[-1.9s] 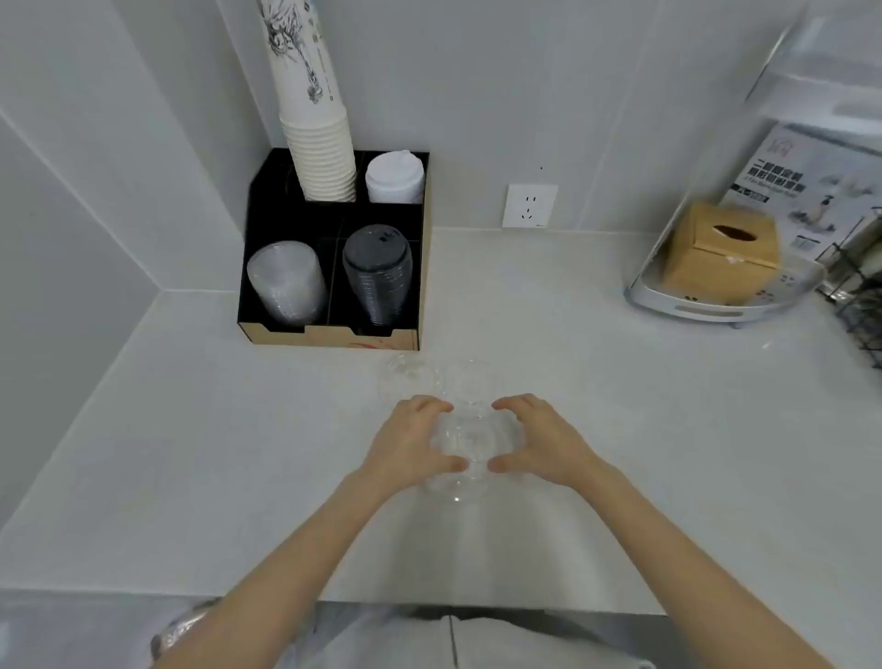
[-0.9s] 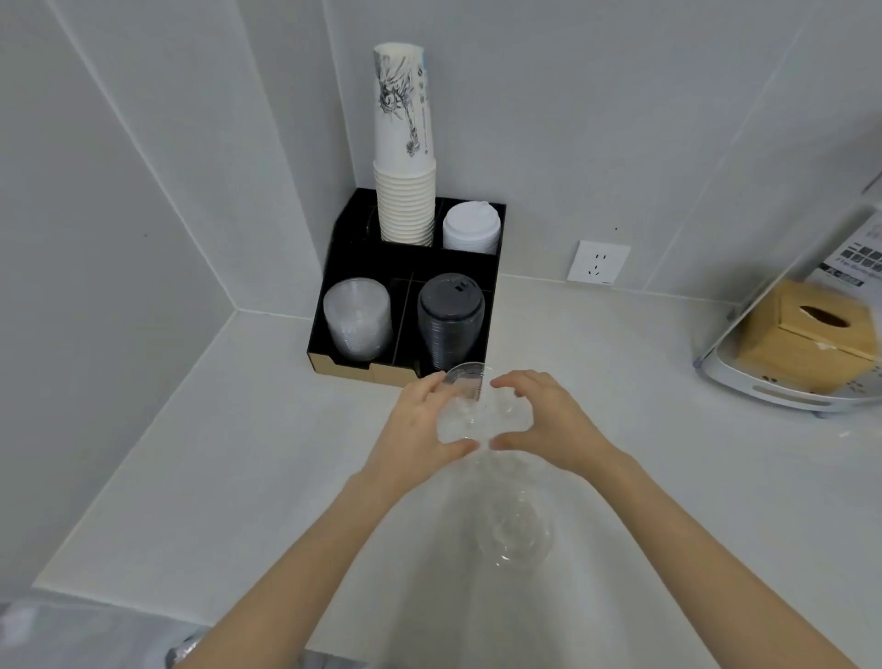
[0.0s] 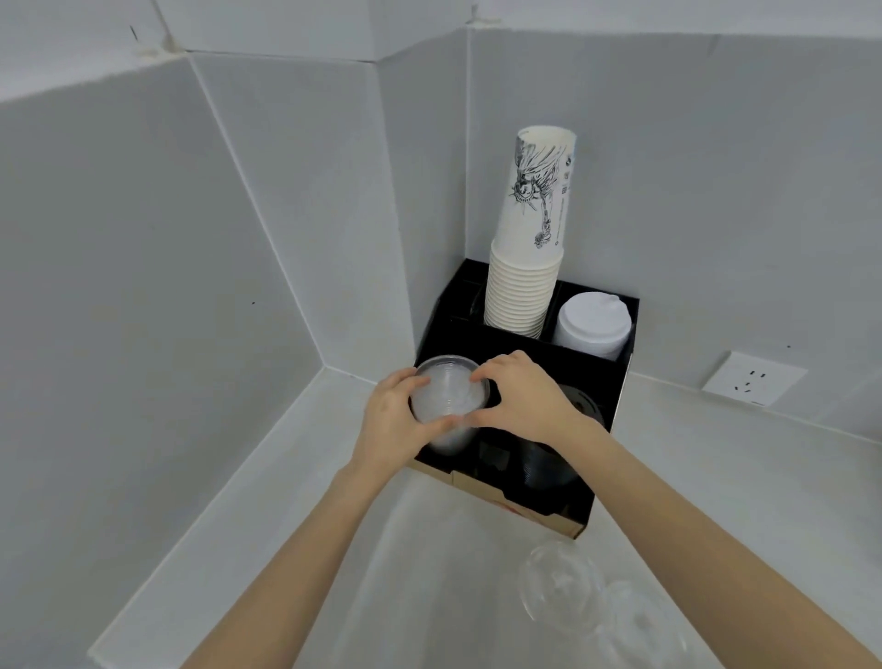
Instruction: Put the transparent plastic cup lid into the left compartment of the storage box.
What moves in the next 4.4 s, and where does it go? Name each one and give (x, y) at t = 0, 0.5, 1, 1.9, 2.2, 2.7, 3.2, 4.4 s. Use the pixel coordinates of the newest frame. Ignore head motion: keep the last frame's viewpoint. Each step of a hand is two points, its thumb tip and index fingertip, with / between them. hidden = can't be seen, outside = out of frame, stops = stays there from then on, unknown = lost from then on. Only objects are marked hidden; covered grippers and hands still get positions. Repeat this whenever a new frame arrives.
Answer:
transparent plastic cup lid: (561, 585) (561, 585) (561, 585) (566, 590) (564, 586) (554, 576) (523, 509) (445, 380)
left hand: (464, 419)/(430, 375) (456, 424)/(427, 386) (472, 438)/(445, 386) (572, 647)/(550, 564) (564, 644)/(545, 558) (555, 639)/(535, 551) (526, 570)/(507, 487) (457, 413)/(434, 362)
right hand: (459, 420)/(468, 374) (461, 416)/(470, 387) (482, 403)/(483, 364) (590, 627)/(593, 568) (583, 647)/(585, 573) (572, 632)/(578, 568) (541, 567)/(549, 499) (458, 410)/(470, 367)

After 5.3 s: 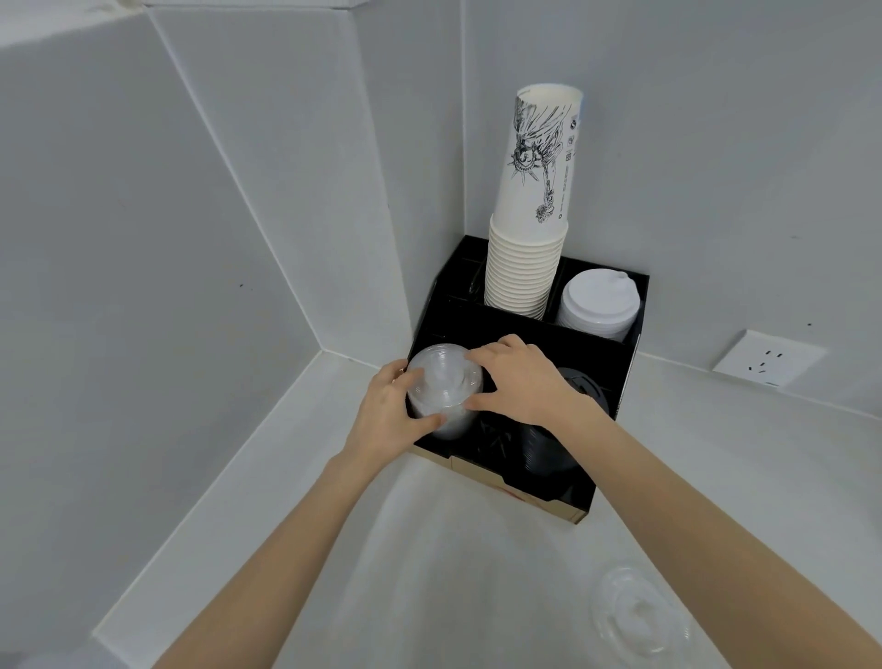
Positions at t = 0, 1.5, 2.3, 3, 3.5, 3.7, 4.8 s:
transparent plastic cup lid: hidden outside (557, 576) (468, 378) (444, 375) stops
left hand: (443, 419)/(422, 366) outside (552, 647)/(541, 545) (467, 430)/(445, 359) (448, 413)/(428, 358) (448, 411)/(426, 360) (595, 486)/(585, 428)
right hand: (463, 399)/(465, 350) outside (568, 648)/(578, 559) (479, 426)/(486, 360) (455, 405)/(461, 357) (451, 404)/(459, 356) (616, 455)/(618, 402)

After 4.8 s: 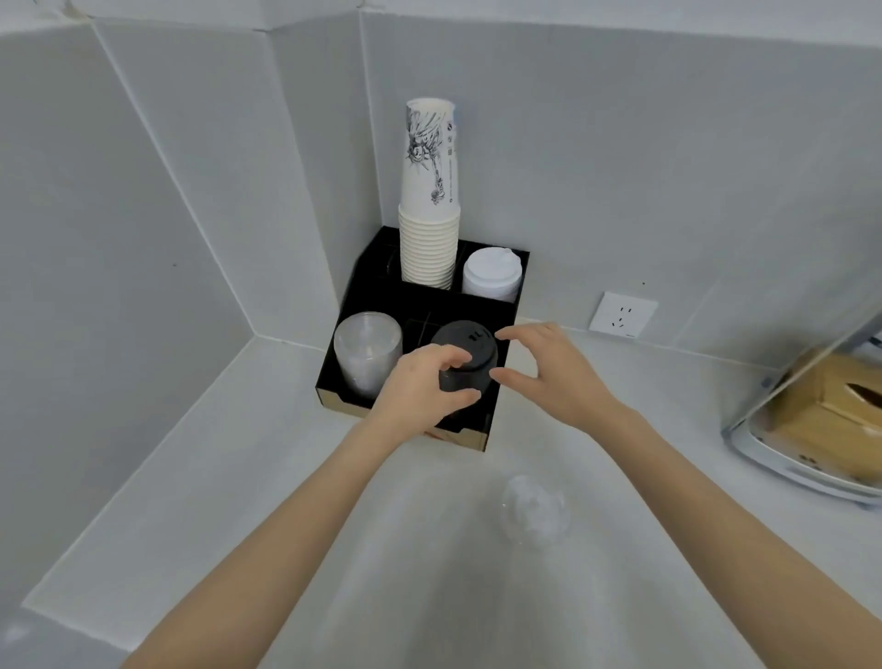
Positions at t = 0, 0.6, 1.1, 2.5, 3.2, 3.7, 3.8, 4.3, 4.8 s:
transparent plastic cup lid: (535, 510) (535, 504) (534, 511) (378, 318) (370, 336) stops
left hand: (479, 391)/(472, 352) (532, 525)/(520, 470) (540, 555)/(524, 500) (388, 346)/(364, 300) (378, 353)/(349, 323) (373, 365)/(349, 330) (374, 364)/(347, 330) (343, 339)/(340, 335) (348, 346)/(343, 334)
right hand: (492, 366)/(494, 329) (536, 531)/(554, 475) (540, 551)/(554, 498) (382, 345)/(393, 304) (372, 351)/(383, 322) (376, 356)/(380, 325) (376, 357)/(380, 324) (386, 328)/(394, 320) (388, 338)/(397, 327)

